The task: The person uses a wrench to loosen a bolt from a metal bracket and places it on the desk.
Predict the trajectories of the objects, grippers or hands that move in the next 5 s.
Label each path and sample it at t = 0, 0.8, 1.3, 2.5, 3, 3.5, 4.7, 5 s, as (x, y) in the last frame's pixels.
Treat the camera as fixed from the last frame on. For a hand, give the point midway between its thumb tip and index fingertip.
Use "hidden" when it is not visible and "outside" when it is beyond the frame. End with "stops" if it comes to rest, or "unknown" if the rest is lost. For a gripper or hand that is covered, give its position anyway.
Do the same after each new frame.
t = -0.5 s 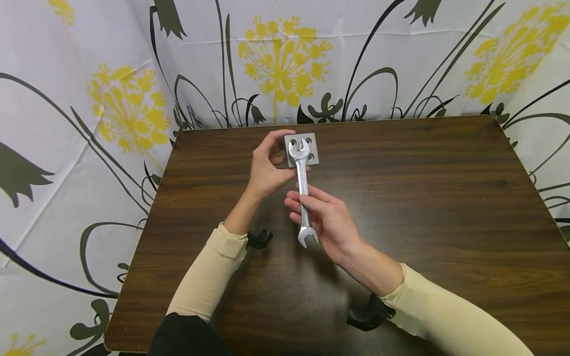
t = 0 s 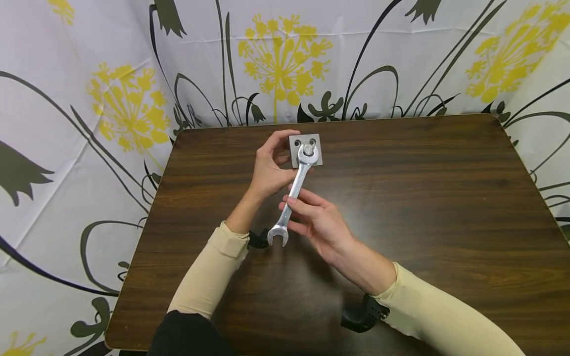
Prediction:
silver open-ended wrench: (293, 196) (283, 188) (297, 195) (337, 153) (330, 125) (308, 114) (320, 168) (298, 191)
right hand: (277, 193) (269, 184) (282, 191) (329, 157) (320, 123) (300, 108) (300, 173) (278, 189)

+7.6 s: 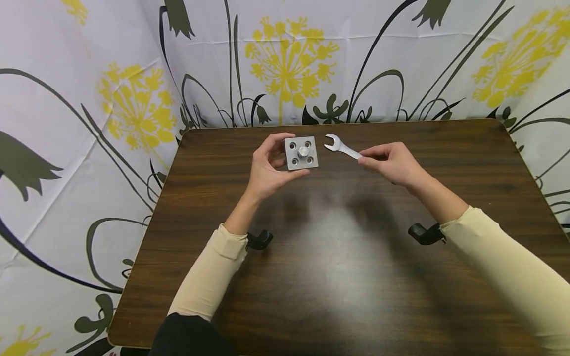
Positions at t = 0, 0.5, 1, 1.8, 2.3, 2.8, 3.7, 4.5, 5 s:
silver open-ended wrench: (363, 159) (369, 200) (366, 210) stops
silver hex bolt: (304, 151) (303, 153) (304, 154) (305, 155) (308, 155) (315, 154) stops
right hand: (347, 161) (353, 197) (353, 208) (358, 208) (353, 191) (308, 152) (298, 155) stops

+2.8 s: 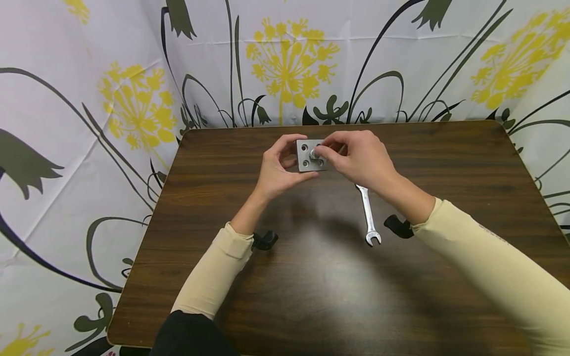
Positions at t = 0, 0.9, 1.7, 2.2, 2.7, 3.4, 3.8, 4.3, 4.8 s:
right hand: (308, 152) (299, 154) (299, 155) (301, 158) stops

